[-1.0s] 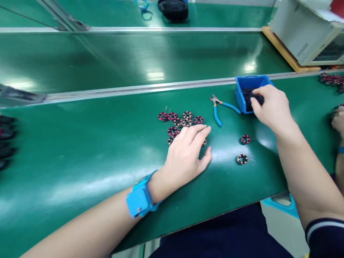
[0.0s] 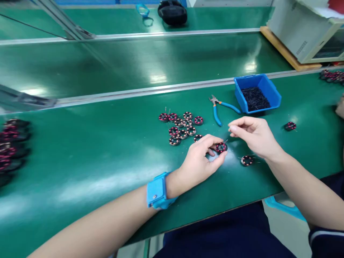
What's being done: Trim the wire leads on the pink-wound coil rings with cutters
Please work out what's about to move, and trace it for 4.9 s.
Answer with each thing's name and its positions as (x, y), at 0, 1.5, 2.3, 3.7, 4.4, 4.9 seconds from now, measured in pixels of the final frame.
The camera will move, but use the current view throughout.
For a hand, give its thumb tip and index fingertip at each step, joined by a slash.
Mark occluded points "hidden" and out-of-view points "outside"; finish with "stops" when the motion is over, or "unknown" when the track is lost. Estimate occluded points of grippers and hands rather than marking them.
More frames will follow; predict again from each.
copper-wound coil ring: (247, 161) (247, 161) (247, 161) (247, 161) (240, 164) (228, 165)
pink-wound coil ring: (221, 148) (215, 147) (216, 148) (218, 150) (211, 143) (211, 143)
small black sleeve tube: (230, 130) (220, 138) (220, 139) hidden hidden hidden
left hand: (225, 152)/(226, 146) (221, 152)/(220, 146) (220, 152)/(221, 146) (221, 154)/(220, 150) (241, 170)/(244, 157) (230, 170)/(246, 165)
right hand: (228, 128)/(229, 128) (219, 137)/(221, 138) (221, 139)/(223, 140) (223, 147)/(218, 152) (246, 98)/(247, 100) (251, 98)/(246, 96)

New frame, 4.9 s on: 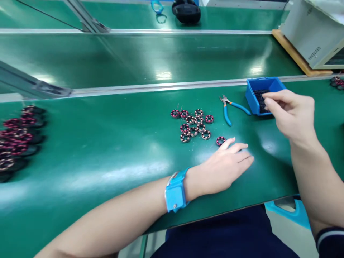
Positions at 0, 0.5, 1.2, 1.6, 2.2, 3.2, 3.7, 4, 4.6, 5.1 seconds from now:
copper-wound coil ring: (237, 164) (223, 165) (222, 154) (222, 155) (222, 155) (223, 160) (226, 165) (226, 160) stops
small black sleeve tube: (263, 97) (231, 143) (227, 148) (228, 148) (227, 149) hidden hidden hidden hidden hidden
left hand: (239, 169)/(255, 165) (225, 172)/(228, 160) (228, 161)/(225, 156) (227, 162)/(225, 157) (227, 161)/(225, 156) (227, 166)/(229, 160) (227, 171)/(234, 162) (231, 171)/(233, 151) (227, 157)/(216, 167) (227, 150)/(218, 159)
right hand: (266, 99)/(260, 97) (232, 144)/(232, 141) (228, 145)/(229, 143) (229, 146)/(229, 142) (227, 150)/(227, 147) (232, 160)/(224, 162) (230, 163)/(227, 151) (228, 162)/(225, 150) (226, 166)/(226, 157) (226, 163)/(227, 156)

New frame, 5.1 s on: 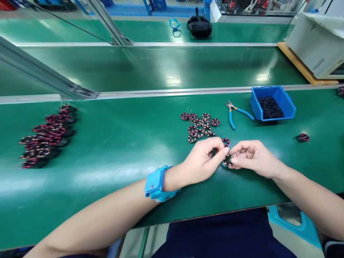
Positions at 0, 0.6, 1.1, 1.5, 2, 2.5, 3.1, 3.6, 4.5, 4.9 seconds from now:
copper-wound coil ring: (229, 161) (229, 158) (218, 150) (218, 164) (222, 170) (181, 159) (144, 148) stops
pink-wound coil ring: (226, 142) (226, 142) (226, 142) (226, 142) (226, 142) (226, 142) (225, 149) (218, 155) (221, 166) (218, 169)
left hand: (231, 150)/(222, 159) (217, 128)/(204, 146) (228, 163)/(217, 147) (227, 172)/(224, 163) (230, 179)/(229, 169) (184, 163)/(183, 157) (223, 169)/(213, 154) (226, 162)/(222, 153) (226, 171)/(224, 163) (222, 172)/(227, 164)
right hand: (229, 163)/(230, 157) (230, 161)/(231, 154) (219, 155)/(223, 149) (216, 159)/(217, 157) (221, 156)/(224, 161) (233, 156)/(233, 132) (221, 154)/(230, 151) (218, 164)/(220, 154) (227, 144)/(228, 146) (223, 116)/(236, 101)

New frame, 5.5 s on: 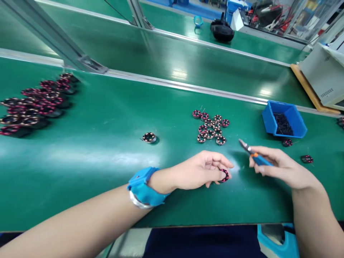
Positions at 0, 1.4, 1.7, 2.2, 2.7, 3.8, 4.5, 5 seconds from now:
pink-wound coil ring: (224, 176) (222, 173) (221, 172) (222, 174) (223, 180) (222, 180) (217, 173) (173, 158)
blue-handled wire cutters: (256, 156) (248, 170) (248, 170) (252, 163) (248, 169) (248, 170) (251, 166) (248, 167)
left hand: (228, 178)/(234, 171) (229, 176)/(232, 171) (228, 176)/(232, 170) (230, 179)/(227, 173) (228, 178)/(231, 178) (225, 180)/(232, 180) (222, 178)/(224, 170) (165, 152)/(168, 144)
right hand: (255, 167)/(244, 152) (255, 187)/(236, 168) (254, 186)/(235, 168) (255, 177)/(242, 171) (258, 189)/(237, 173) (252, 182)/(243, 183) (256, 179)/(241, 163) (254, 179)/(241, 161)

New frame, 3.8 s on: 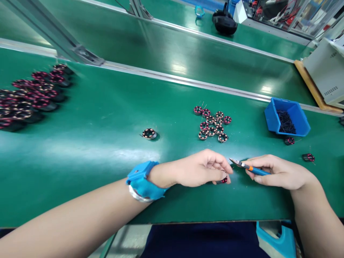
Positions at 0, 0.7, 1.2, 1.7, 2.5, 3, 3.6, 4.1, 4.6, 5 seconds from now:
copper-wound coil ring: (149, 134) (149, 134) (149, 134) (149, 134) (217, 166) (215, 167) (185, 161) (142, 140) stops
pink-wound coil ring: (224, 178) (218, 172) (173, 155) (136, 142) (125, 137) stops
blue-handled wire cutters: (249, 168) (252, 163) (249, 165) (248, 163) (247, 164) (245, 167) (246, 165) (246, 157) (243, 147) (238, 147)
copper-wound coil ring: (203, 135) (203, 135) (203, 135) (203, 135) (203, 135) (203, 135) (203, 135) (201, 136) (232, 161) (231, 162)
left hand: (226, 177)/(233, 178) (223, 176)/(224, 168) (165, 148)/(167, 141) (162, 144)/(143, 129) (230, 174)/(220, 167) (229, 177)/(220, 168) (193, 163)/(191, 158) (208, 141)/(202, 138) (240, 169)/(227, 158) (227, 145)/(219, 148)
right hand: (253, 180)/(244, 181) (256, 177)/(241, 161) (254, 176)/(241, 159) (255, 176)/(242, 159) (254, 180)/(237, 170) (253, 183)/(235, 169) (253, 181)/(235, 163) (248, 172)/(236, 160) (231, 161)/(233, 148) (231, 159)/(229, 149)

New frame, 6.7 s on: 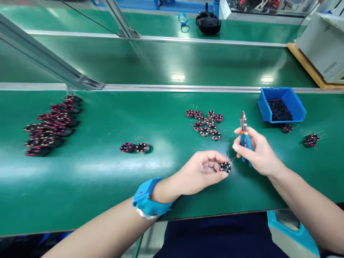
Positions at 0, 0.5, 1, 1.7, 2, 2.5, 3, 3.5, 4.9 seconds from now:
blue-handled wire cutters: (245, 134) (243, 137) (249, 141) (241, 153) (240, 154) (240, 154) (240, 162) (240, 168) (240, 167)
copper-wound coil ring: (225, 167) (226, 168) (217, 168) (146, 133) stops
pink-wound coil ring: (197, 127) (197, 127) (197, 127) (197, 127) (197, 127) (193, 128) (211, 170) (210, 173) (210, 174)
left hand: (230, 179)/(228, 166) (231, 178)/(224, 160) (225, 178)/(225, 161) (180, 147)/(172, 129) (196, 135)/(190, 126) (200, 133)/(195, 127) (215, 180)/(221, 164) (214, 184)/(222, 169) (213, 186)/(221, 168)
right hand: (231, 149)/(235, 136) (231, 154)/(232, 140) (244, 158)/(237, 143) (241, 168)/(229, 156) (239, 169)/(228, 157) (239, 169)/(228, 156) (242, 180)/(231, 170) (243, 188)/(230, 178) (242, 185)/(230, 178)

